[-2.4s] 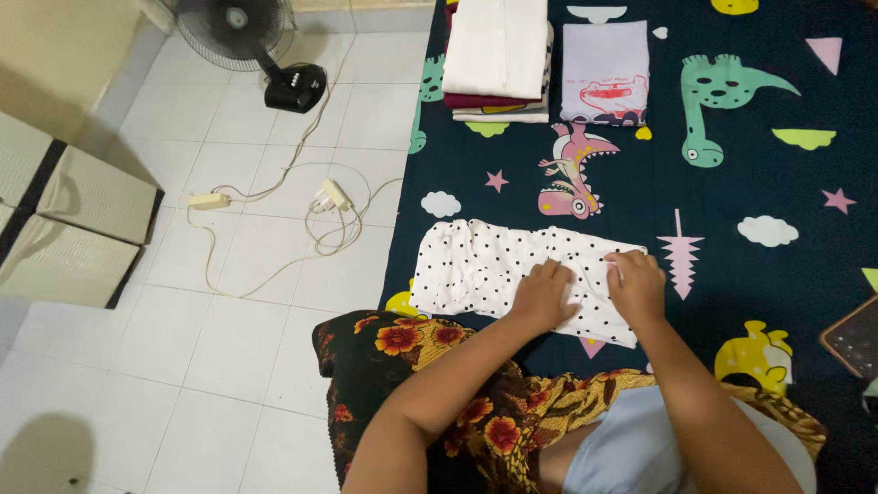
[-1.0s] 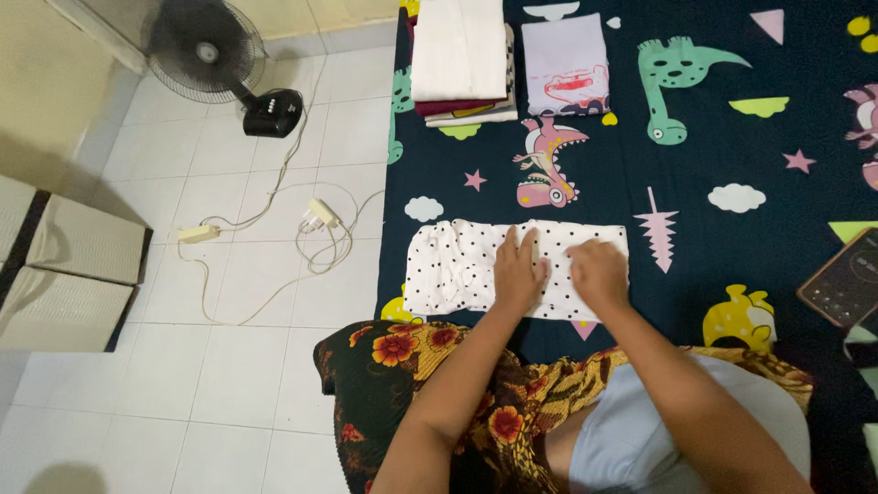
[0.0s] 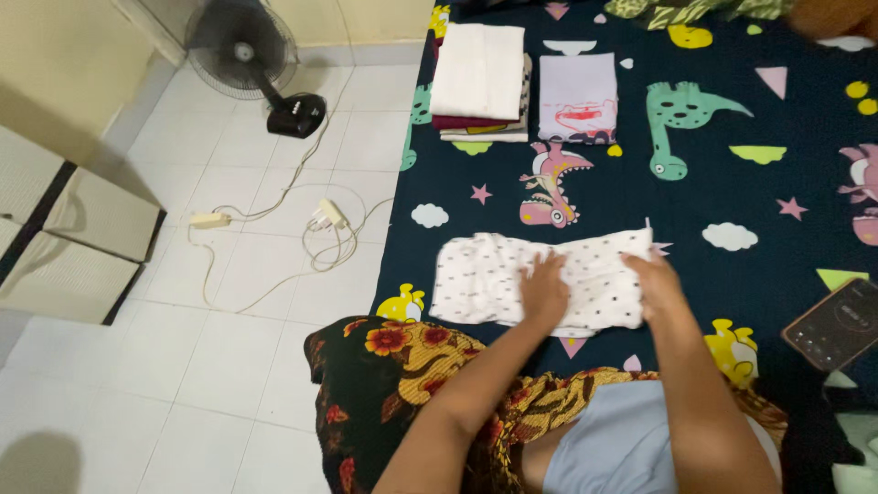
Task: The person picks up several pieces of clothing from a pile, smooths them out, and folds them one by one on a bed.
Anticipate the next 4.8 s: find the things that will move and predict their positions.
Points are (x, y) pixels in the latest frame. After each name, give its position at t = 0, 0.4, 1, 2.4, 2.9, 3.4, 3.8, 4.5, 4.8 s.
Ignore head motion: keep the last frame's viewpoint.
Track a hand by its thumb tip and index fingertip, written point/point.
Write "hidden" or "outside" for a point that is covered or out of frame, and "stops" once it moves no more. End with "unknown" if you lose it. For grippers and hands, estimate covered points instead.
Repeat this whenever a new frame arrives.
white polka-dot garment: (542, 280) (582, 293) (544, 292) (582, 252) (574, 14) (550, 77) (553, 84) stops
left hand: (559, 285)/(563, 258) (614, 305)/(618, 272) (499, 279)/(484, 258) (460, 258)/(450, 238) (463, 252)/(453, 232) (462, 249)/(452, 230) (462, 252)/(452, 231) (456, 258)/(449, 240) (470, 272)/(470, 256)
right hand: (624, 256)/(622, 243) (637, 256)/(637, 244) (576, 269)/(577, 245) (597, 253)/(589, 240) (579, 38)/(579, 15) (550, 88)/(558, 76) (551, 136)/(556, 127) (482, 336)/(475, 329) (723, 386)/(737, 362)

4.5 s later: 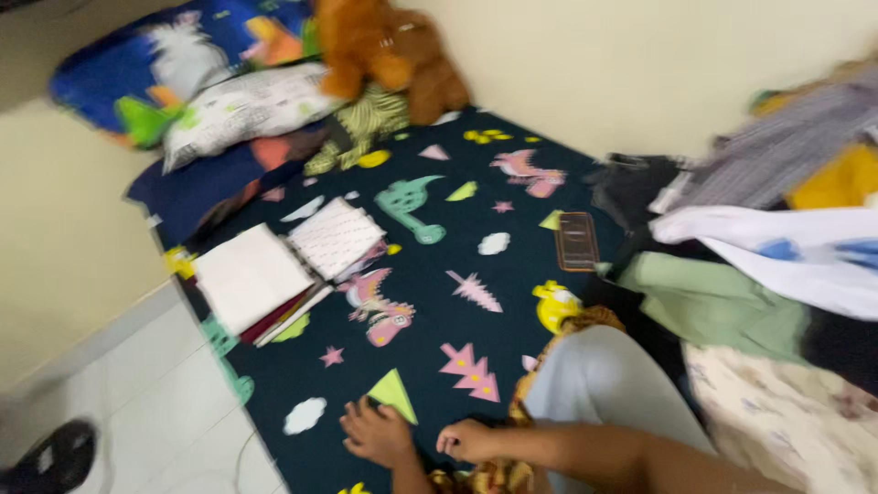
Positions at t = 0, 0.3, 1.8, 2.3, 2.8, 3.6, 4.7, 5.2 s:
white jersey with blue number 36: (789, 251) (789, 251) (424, 423) (429, 408) (447, 427) (462, 425) (484, 436) (497, 348)
left hand: (378, 405)/(359, 397) (398, 405)/(388, 393) (493, 467)/(465, 464) (453, 447)/(439, 467) (434, 403)/(403, 383) (426, 423)/(428, 408) (450, 415)/(469, 408) (478, 343)/(470, 313)
right hand: (450, 447)/(440, 448) (595, 322)/(586, 303) (485, 388)/(475, 374) (470, 413)/(456, 399) (452, 428)/(464, 436) (472, 390)/(451, 368) (503, 393)/(470, 419) (537, 279)/(520, 255)

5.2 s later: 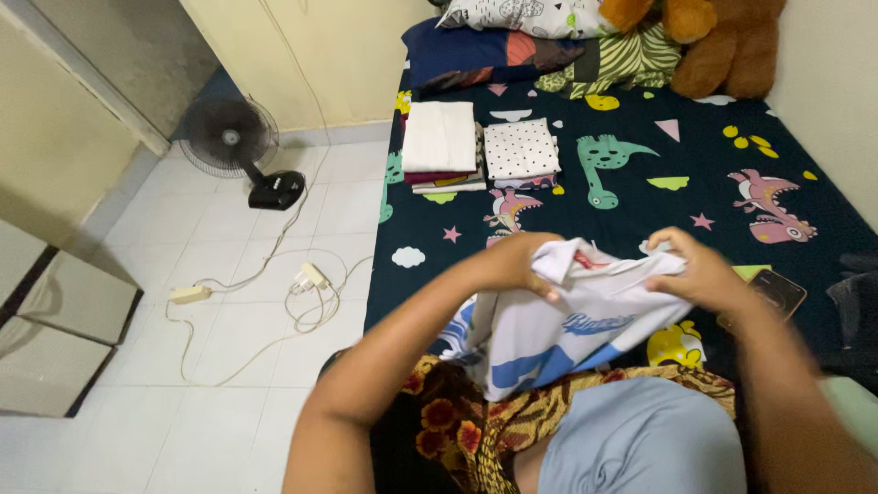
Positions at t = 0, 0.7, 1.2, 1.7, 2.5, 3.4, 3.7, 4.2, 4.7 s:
white jersey with blue number 36: (565, 316) (624, 205) (581, 245) (559, 249) (525, 269) (518, 224) (527, 267) (525, 274) (521, 265)
left hand: (544, 282)/(557, 257) (472, 126)/(460, 97) (497, 312)/(513, 316) (476, 302)/(489, 301) (329, 302)/(358, 278) (316, 248)/(310, 226) (380, 324)/(354, 295) (397, 346)/(406, 335) (402, 367)/(404, 367)
right hand: (651, 285)/(651, 254) (628, 298)/(626, 300) (496, 327)/(489, 318) (566, 289)/(556, 317) (746, 261)/(733, 240) (699, 270)/(698, 271) (682, 324)/(684, 329) (698, 329)/(701, 326) (715, 322)/(714, 318)

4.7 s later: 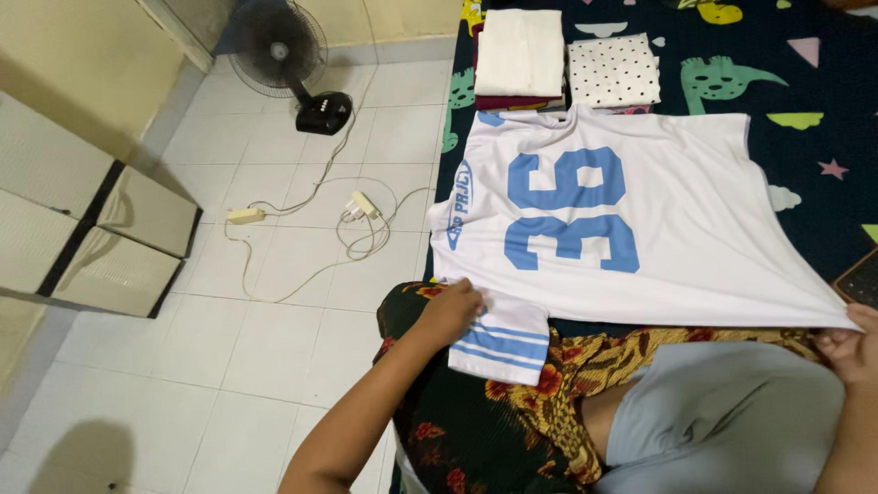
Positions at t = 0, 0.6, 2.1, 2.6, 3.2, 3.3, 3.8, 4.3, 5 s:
white jersey with blue number 36: (617, 222) (621, 197) (618, 229) (626, 235) (623, 237) (625, 237) (624, 230) (617, 238) (628, 232)
left hand: (477, 316)/(478, 317) (442, 202)/(460, 205) (480, 237)/(470, 211) (484, 204)/(478, 191) (440, 277)/(435, 270) (441, 269)/(438, 264) (427, 246)/(418, 232) (491, 240)/(487, 213) (509, 233)/(507, 211)
right hand: (846, 310)/(846, 306) (846, 235)/(838, 231) (708, 270)/(702, 239) (762, 268)/(797, 271) (750, 297)/(777, 304) (750, 298)/(779, 304) (774, 317)/(803, 327) (700, 291)/(715, 271) (532, 228)/(531, 222)

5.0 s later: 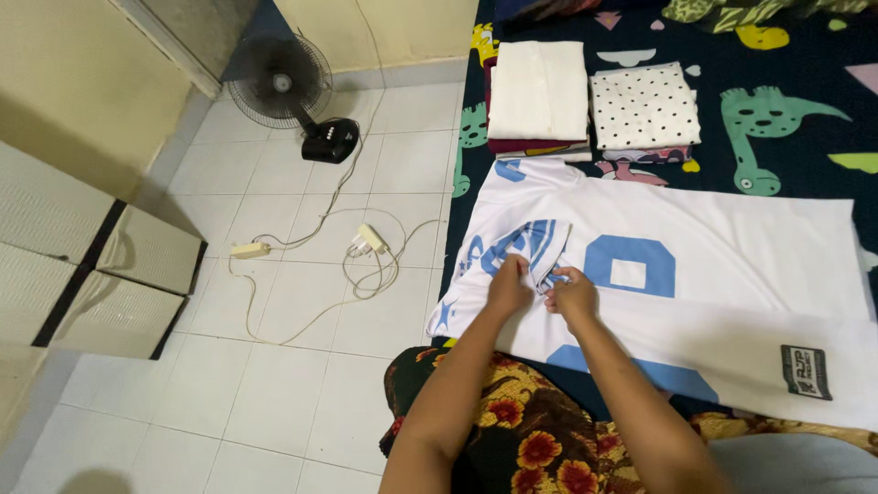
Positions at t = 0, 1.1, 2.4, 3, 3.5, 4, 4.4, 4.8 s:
white jersey with blue number 36: (665, 285) (660, 290) (642, 285) (641, 285) (648, 285) (646, 282) (648, 287) (635, 289)
left hand: (529, 290)/(526, 265) (490, 299)/(468, 288) (483, 271)/(487, 257) (475, 254)/(464, 246) (464, 256)/(451, 247) (512, 259)/(486, 233) (507, 200)/(476, 186) (509, 180)/(502, 183)
right hand: (555, 283)/(553, 274) (544, 291)/(543, 279) (783, 329)/(773, 301) (833, 328)/(861, 311) (849, 303)/(872, 305) (850, 267)/(874, 267) (837, 237)/(844, 241) (830, 225)/(835, 227)

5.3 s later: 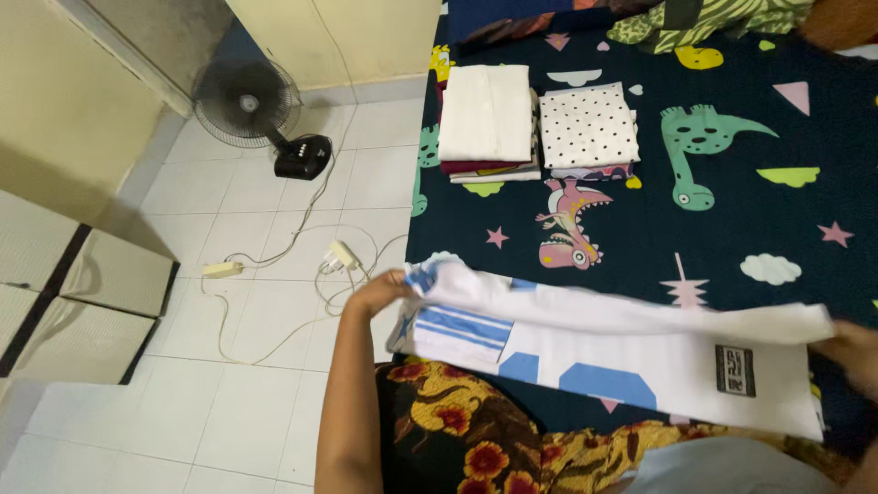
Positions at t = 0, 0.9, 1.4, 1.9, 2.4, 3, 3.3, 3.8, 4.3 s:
white jersey with blue number 36: (610, 343) (600, 348) (598, 346) (599, 347) (599, 338) (600, 338) (590, 337) (606, 334) (591, 337)
left hand: (419, 295)/(426, 285) (420, 355)/(426, 336) (422, 360)/(426, 361) (422, 272)/(425, 254) (418, 270)/(422, 260) (468, 283)/(453, 270) (468, 352)/(437, 311) (453, 358)/(452, 312) (434, 290)/(425, 288)
right hand: (798, 319)/(790, 316) (797, 389)/(775, 386) (792, 389)/(777, 377) (761, 325)/(762, 296) (772, 305)/(776, 304) (731, 313)/(737, 279) (558, 364)/(543, 323) (493, 334)/(497, 324) (509, 313)/(511, 310)

